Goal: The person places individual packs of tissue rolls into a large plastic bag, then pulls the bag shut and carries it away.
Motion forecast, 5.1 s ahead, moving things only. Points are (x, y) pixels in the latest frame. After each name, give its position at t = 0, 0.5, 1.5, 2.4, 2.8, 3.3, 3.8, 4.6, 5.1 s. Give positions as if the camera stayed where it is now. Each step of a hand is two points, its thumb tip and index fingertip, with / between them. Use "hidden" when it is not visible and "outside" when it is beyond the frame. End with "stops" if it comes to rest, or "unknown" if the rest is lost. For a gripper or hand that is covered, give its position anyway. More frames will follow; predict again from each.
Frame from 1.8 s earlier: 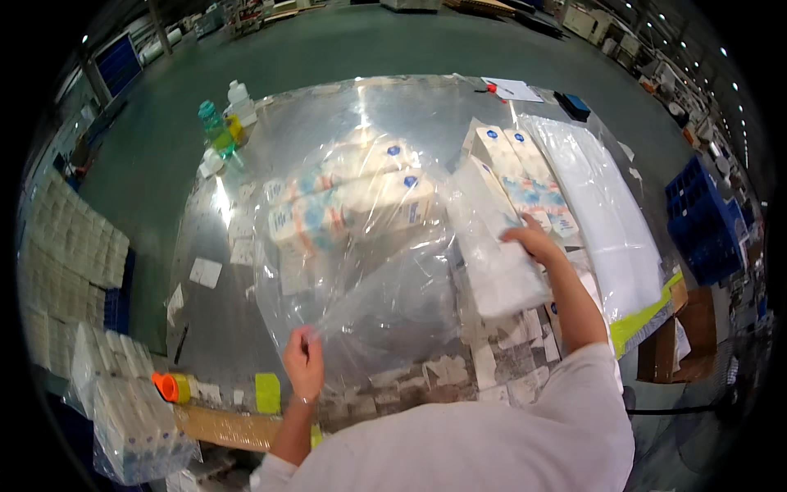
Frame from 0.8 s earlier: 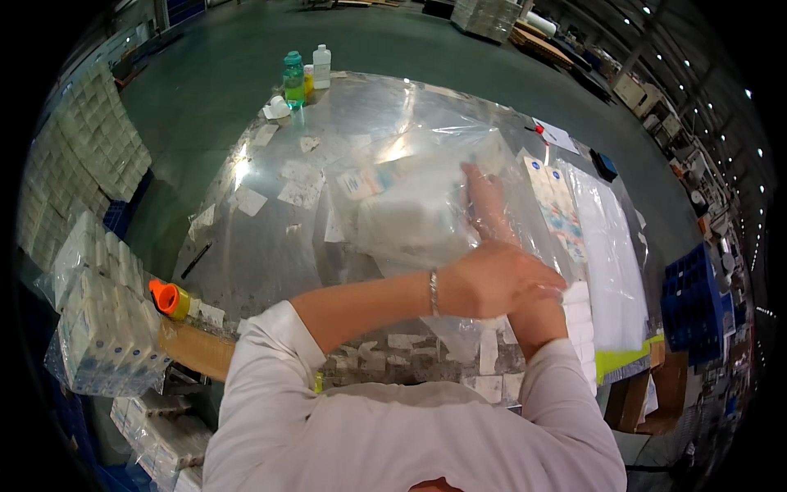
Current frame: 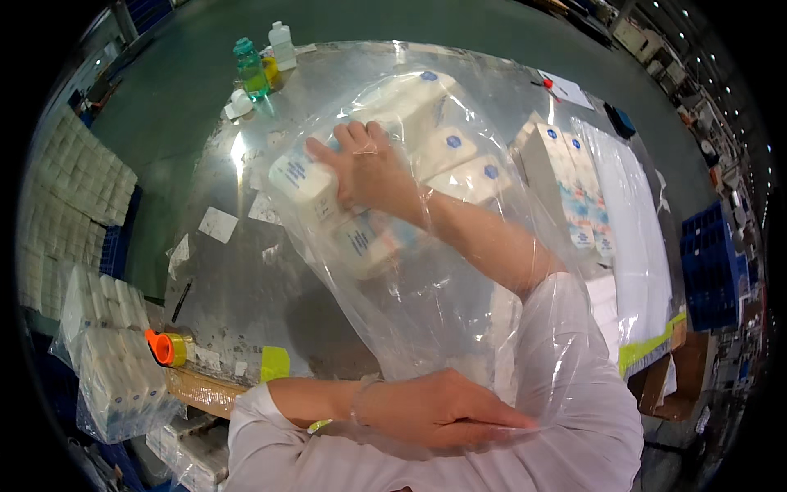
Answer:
large clear plastic bag: (418, 240) (436, 232) (430, 219) (406, 240) (406, 240) (406, 240) (388, 221) (432, 235) (387, 212)
tissue roll pack: (363, 141) (373, 153) (364, 105) stops
tissue roll pack: (603, 314) (603, 314) (603, 314) (599, 347) (592, 357) (603, 393) (511, 414) (383, 133) (382, 135)
left hand: (498, 434)/(544, 412) (481, 455)/(522, 421) (501, 171)/(496, 167) (535, 313)/(541, 295) (561, 330)/(555, 336) (545, 409)/(552, 356) (390, 302)/(383, 298) (556, 382)/(565, 376) (409, 339)/(410, 328)
right hand: (343, 186)/(322, 139) (361, 189)/(342, 125) (406, 204)/(400, 194) (601, 376)/(594, 383) (583, 353)/(568, 345) (606, 397)/(587, 379) (552, 408)/(526, 393) (403, 129)/(436, 118) (564, 287)/(561, 285)

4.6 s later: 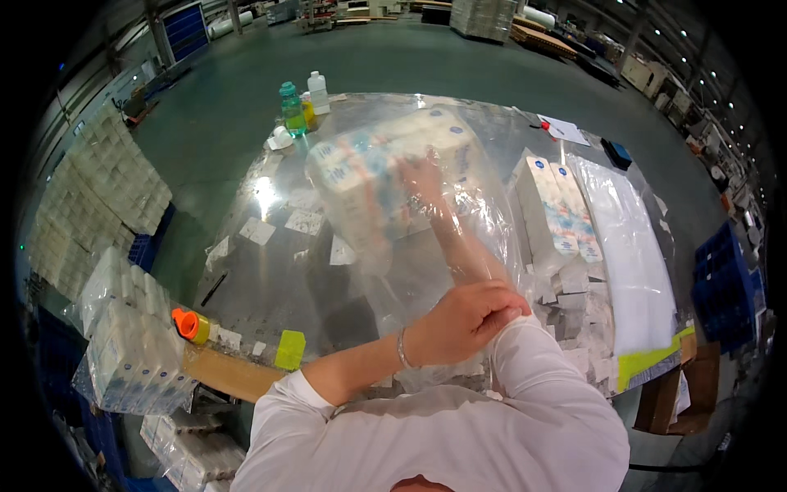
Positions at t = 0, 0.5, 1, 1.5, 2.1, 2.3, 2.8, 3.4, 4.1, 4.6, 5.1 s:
large clear plastic bag: (412, 215) (392, 230) (407, 223) (402, 241) (402, 241) (394, 235) (399, 236) (415, 240) (407, 245) stops
tissue roll pack: (548, 209) (548, 209) (542, 202) (548, 306) (513, 360) (490, 371) (467, 317) (424, 231) stops
tissue roll pack: hidden hidden (590, 347) (590, 347) (590, 347) (590, 347) (590, 347) (590, 347) (549, 341) (571, 362) (543, 381)
left hand: (509, 310)/(518, 306) (408, 335)/(409, 327) (381, 328)/(377, 328) (398, 336)/(386, 308) (373, 337)/(375, 317) (360, 328)/(356, 319) (363, 346)/(366, 340) (375, 361)/(377, 355) (502, 334)/(504, 340) (538, 368)/(531, 363) (395, 326)/(394, 307)
right hand: (401, 160)/(427, 153) (550, 292)/(549, 291) (525, 217)/(549, 213) (569, 320)/(560, 321) (557, 384)/(547, 379) (536, 379)/(521, 381) (502, 317)/(483, 318) (483, 306)/(488, 296) (554, 360)/(553, 359) (576, 364)/(558, 358) (583, 401)/(560, 390)

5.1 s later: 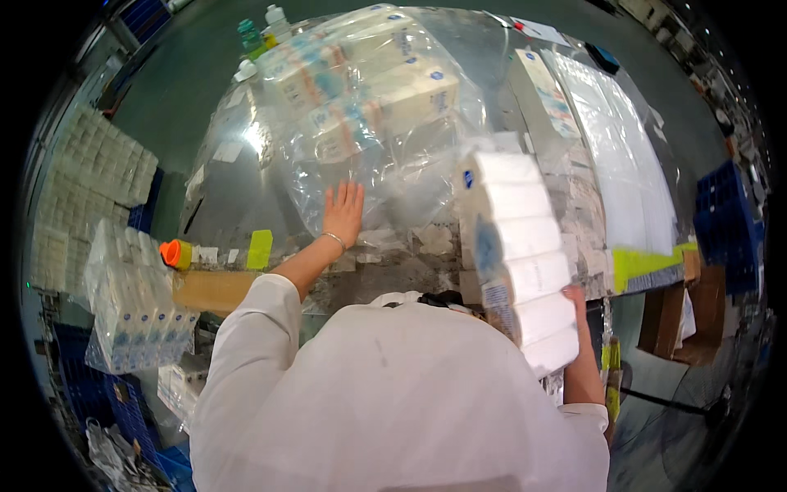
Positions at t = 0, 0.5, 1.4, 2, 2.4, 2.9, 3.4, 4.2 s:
large clear plastic bag: (369, 123) (366, 110) (365, 99) (367, 111) (368, 126) (366, 137) (361, 141) (347, 152)
tissue roll pack: (326, 33) (326, 33) (326, 33) (326, 33) (312, 41) (343, 37) (348, 44) (343, 40)
tissue roll pack: (344, 59) (344, 59) (344, 59) (344, 59) (328, 59) (348, 56) (354, 64) (354, 51)
tissue roll pack: (381, 111) (381, 111) (381, 111) (381, 111) (377, 120) (373, 139) stops
tissue roll pack: (519, 258) (419, 211) (343, 49) (343, 49) (358, 72) (357, 86) (360, 105) (365, 89)
left hand: (362, 210)/(359, 190) (326, 176)/(317, 193) (342, 244)/(335, 249) (335, 237)/(328, 237) (331, 145)/(311, 153) (306, 175)/(295, 184) (309, 173)/(307, 172) (267, 266)/(260, 259)
right hand: (571, 291)/(544, 278) (470, 216)/(453, 200) (401, 140)/(400, 136) (573, 179)/(588, 182) (440, 101)/(459, 81) (449, 177)/(448, 182) (419, 178)/(423, 176) (539, 127)/(563, 116)

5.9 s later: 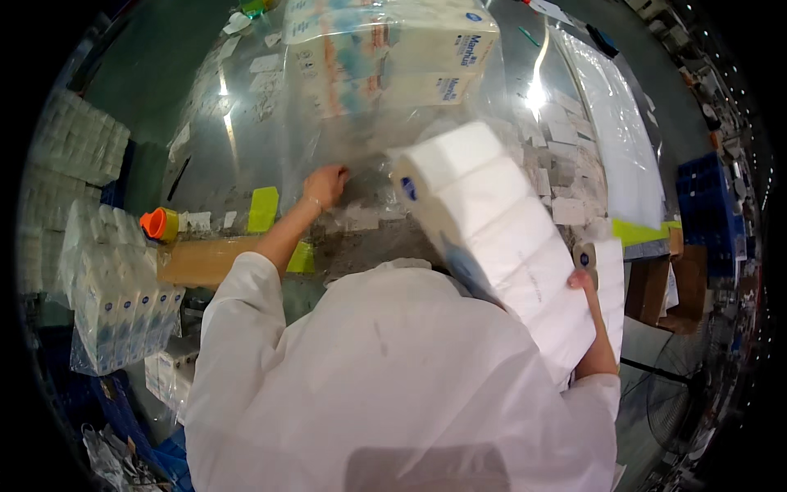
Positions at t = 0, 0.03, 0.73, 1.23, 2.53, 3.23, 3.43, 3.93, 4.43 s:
large clear plastic bag: (387, 98) (385, 100) (388, 96) (416, 87) (443, 98) (384, 91) (395, 93) (385, 93) (366, 73)
tissue roll pack: (498, 246) (490, 247) (486, 179) (424, 105) (424, 105) (424, 105) (424, 105) (424, 105) hidden
tissue roll pack: (605, 289) (605, 289) (605, 289) (605, 289) (595, 209) (486, 268) (453, 243) (466, 186) (376, 61)
left hand: (349, 175)/(344, 173) (350, 167)/(346, 170) (374, 192)/(376, 187) (366, 195)/(366, 191) (549, 208)/(540, 219) (364, 151)/(360, 147) (394, 115)/(390, 113) (352, 161)/(346, 158) (363, 193)/(357, 190)
right hand: (568, 263)/(549, 262) (564, 259)/(545, 259) (527, 176)/(504, 177) (457, 174)/(453, 166) (584, 220)/(565, 215) (559, 278)/(525, 273) (517, 251)/(481, 247) (522, 179)/(509, 167) (402, 99)/(436, 78)

